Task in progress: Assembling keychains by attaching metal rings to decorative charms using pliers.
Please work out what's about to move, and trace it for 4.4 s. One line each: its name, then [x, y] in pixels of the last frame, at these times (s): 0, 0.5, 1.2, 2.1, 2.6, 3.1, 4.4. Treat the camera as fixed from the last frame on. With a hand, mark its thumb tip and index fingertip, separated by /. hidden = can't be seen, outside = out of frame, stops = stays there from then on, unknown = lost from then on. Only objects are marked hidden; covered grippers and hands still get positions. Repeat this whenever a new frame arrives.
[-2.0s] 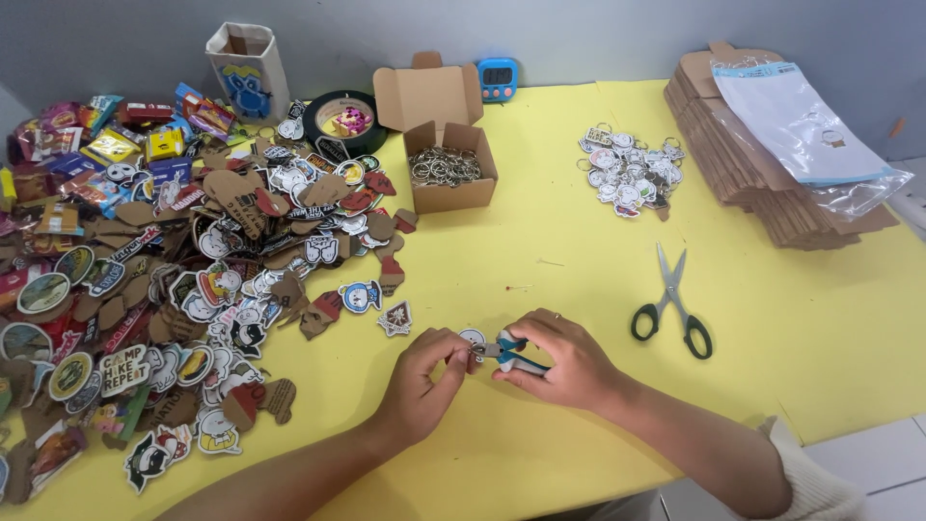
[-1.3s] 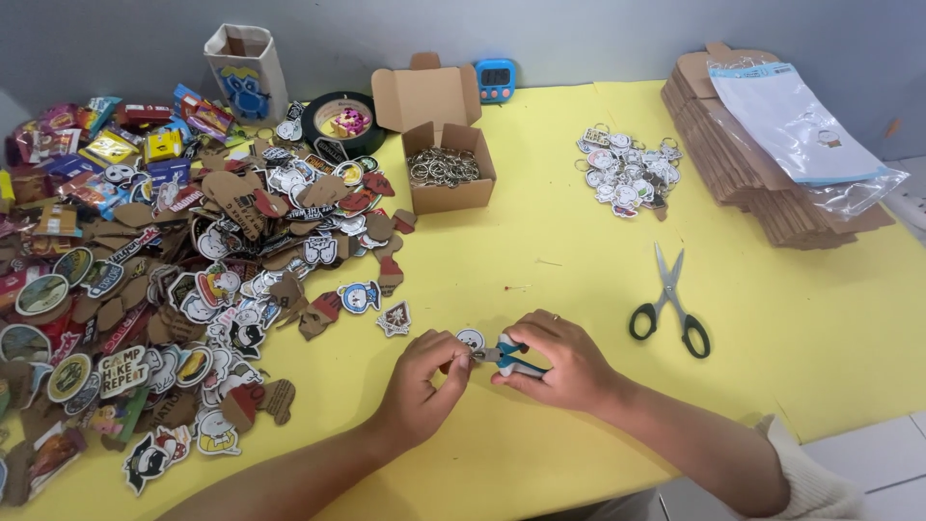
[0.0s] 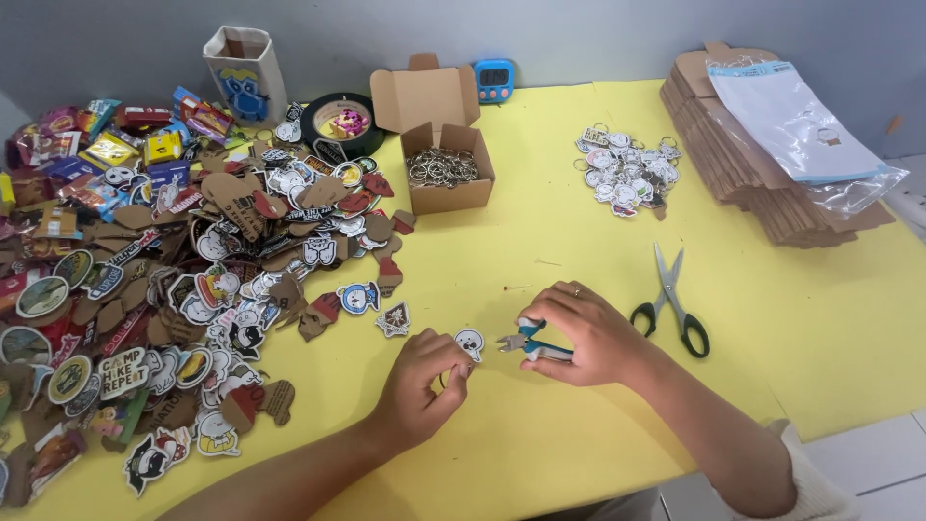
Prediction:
blue-handled pliers: [531, 343] [525, 354] [552, 322] stops
metal key ring with chain: [469, 368] [473, 366] [486, 373] [494, 363] [490, 370] [490, 387] [501, 356]
left hand: [459, 367]/[456, 385] [459, 365]/[463, 379] [479, 369]/[483, 385] [475, 361]/[470, 358] [486, 369]/[491, 358] [475, 375]/[488, 383] [473, 357]/[459, 329]
right hand: [520, 364]/[526, 325] [514, 375]/[509, 332] [488, 375]/[494, 366] [498, 360]/[505, 358] [499, 366]/[518, 350] [492, 389]/[487, 374] [503, 355]/[506, 355]

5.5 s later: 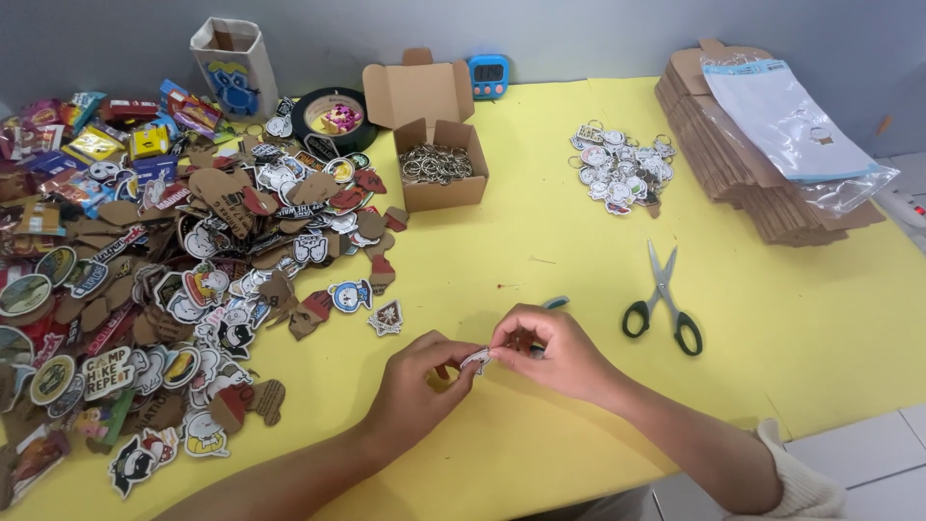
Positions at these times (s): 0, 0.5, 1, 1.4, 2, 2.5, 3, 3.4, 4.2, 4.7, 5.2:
white cartoon character charm: [475, 357] [473, 358] [474, 363] [474, 362] [475, 363] [474, 364] [478, 368] [480, 368] [476, 370] [480, 377] [474, 372]
left hand: [476, 366]/[485, 355] [471, 366]/[482, 349] [469, 369]/[475, 372] [471, 372]/[475, 372] [474, 372]/[477, 370] [474, 373]/[474, 377] [478, 379]/[481, 381] [476, 379]/[481, 380] [476, 383]/[478, 383] [480, 385]/[479, 391] [477, 381]/[477, 377]
right hand: [492, 352]/[496, 350] [492, 355]/[498, 354] [496, 360]/[506, 366] [493, 360]/[499, 362] [498, 361]/[504, 361] [499, 361]/[496, 358] [501, 365]/[506, 363] [500, 365]/[507, 365] [499, 368]/[499, 365] [500, 378]/[504, 372] [495, 369]/[492, 360]

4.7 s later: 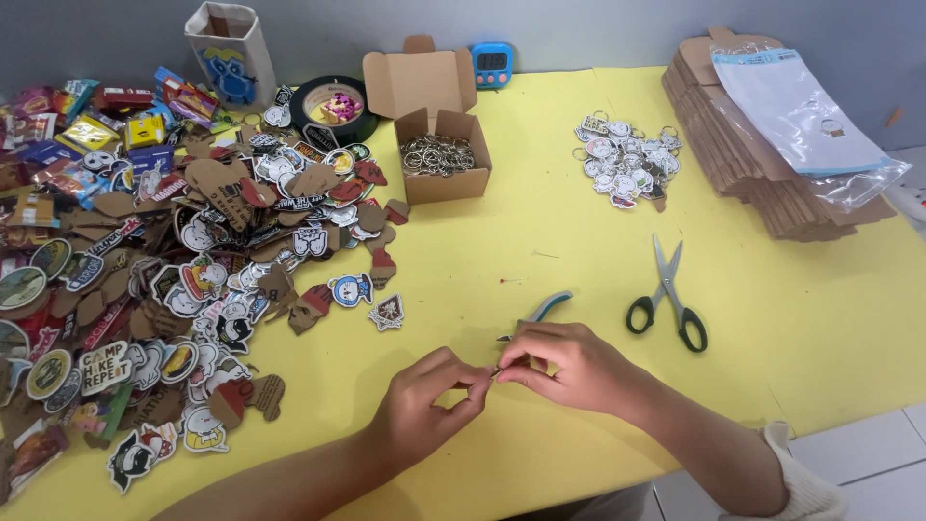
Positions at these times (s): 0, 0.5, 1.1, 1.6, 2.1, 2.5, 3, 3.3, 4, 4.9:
white cartoon character charm: [482, 375] [476, 369] [482, 377] [484, 383] [481, 373] [469, 365] [447, 392] [442, 392] [441, 386] [439, 384]
left hand: [482, 382]/[481, 389] [479, 378]/[479, 375] [481, 385]/[481, 393] [485, 391]/[489, 393] [482, 381]/[483, 374] [469, 368]/[474, 362] [489, 386]/[497, 372] [486, 378]/[488, 368] [483, 370]/[482, 366] [478, 366]/[483, 368]
right hand: [502, 376]/[507, 369] [498, 366]/[495, 357] [498, 379]/[501, 371] [496, 391]/[505, 383] [499, 369]/[499, 364] [505, 368]/[497, 354] [501, 377]/[496, 334] [497, 383]/[485, 331] [498, 370]/[490, 360] [494, 368]/[496, 366]

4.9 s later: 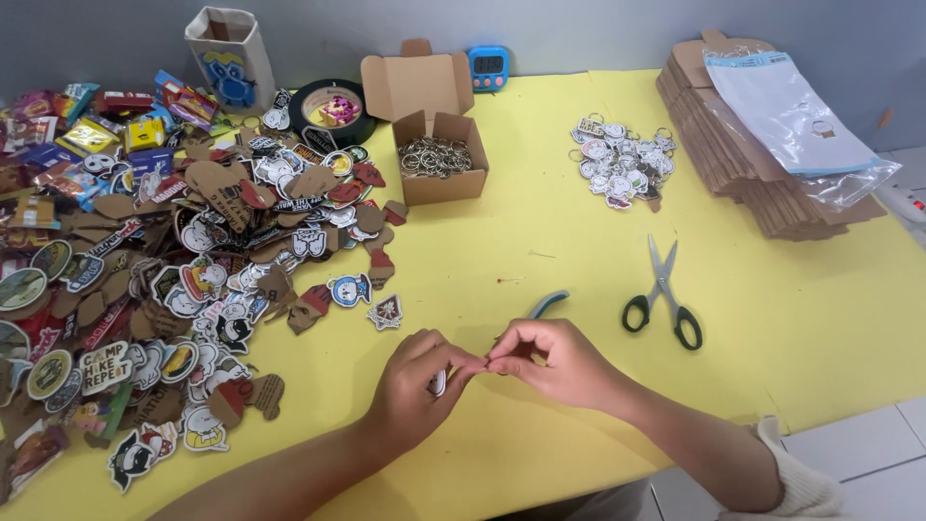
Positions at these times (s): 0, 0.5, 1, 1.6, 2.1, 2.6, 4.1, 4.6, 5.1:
white cartoon character charm: [437, 382] [444, 374] [464, 347] [473, 354] [473, 351] [465, 348] stops
metal key ring with chain: [486, 362] [490, 367] [497, 342] [493, 347] [490, 347] hidden hidden hidden hidden
left hand: [476, 364]/[480, 365] [484, 375]/[474, 358] [466, 350]/[469, 342] [479, 361]/[477, 356] [477, 352]/[485, 347] [476, 344]/[478, 343] [461, 331]/[477, 313] [464, 331]/[468, 330] [464, 332]/[467, 329]
right hand: [491, 366]/[493, 364] [493, 362]/[495, 366] [503, 344]/[505, 341] [499, 349]/[500, 347] [497, 349]/[503, 350] [485, 343]/[496, 341] [494, 326]/[495, 330] stops

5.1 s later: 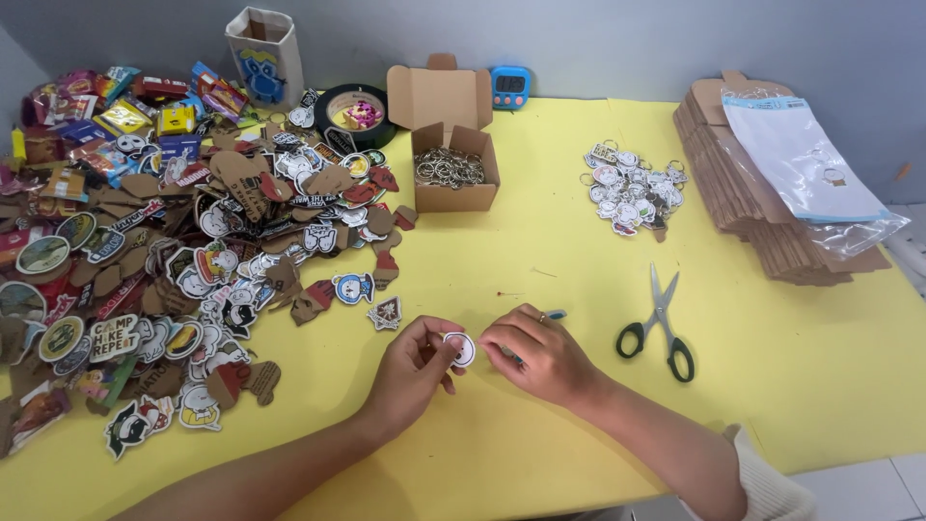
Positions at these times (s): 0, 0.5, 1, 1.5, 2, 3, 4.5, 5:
left hand: [459, 340]/[462, 337] [458, 338]/[462, 337] [460, 342]/[462, 337] [457, 342]/[460, 337] [460, 342]/[465, 336] [466, 348]/[467, 337] [467, 348]/[466, 345] [477, 371]/[477, 333]

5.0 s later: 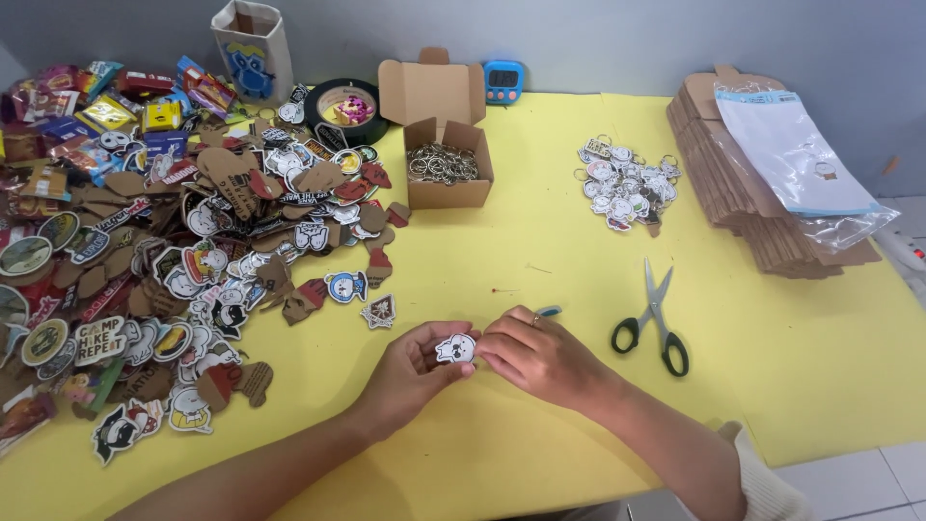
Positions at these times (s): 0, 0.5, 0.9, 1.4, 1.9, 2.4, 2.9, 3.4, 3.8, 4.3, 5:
metal key ring with chain: hidden [475, 351] [479, 348] [482, 355] [482, 353] [490, 345] [481, 349] [489, 346] stops
left hand: [471, 368]/[471, 330] [468, 359]/[472, 335] [470, 359]/[467, 337] [474, 371]/[461, 343] [466, 357]/[473, 352] [464, 354]/[470, 348] [462, 350]/[470, 349] [460, 357]/[458, 366] [461, 357]/[456, 364] [459, 359]/[450, 358] [459, 356]/[445, 357]
right hand: [480, 348]/[482, 349] [482, 349]/[483, 353] [487, 351]/[491, 345] [490, 353]/[506, 365] [486, 358]/[509, 356] [483, 348]/[511, 336] [485, 347]/[525, 341] [483, 350]/[522, 330] [481, 350]/[521, 326] [478, 348]/[516, 329] [476, 347]/[515, 334]

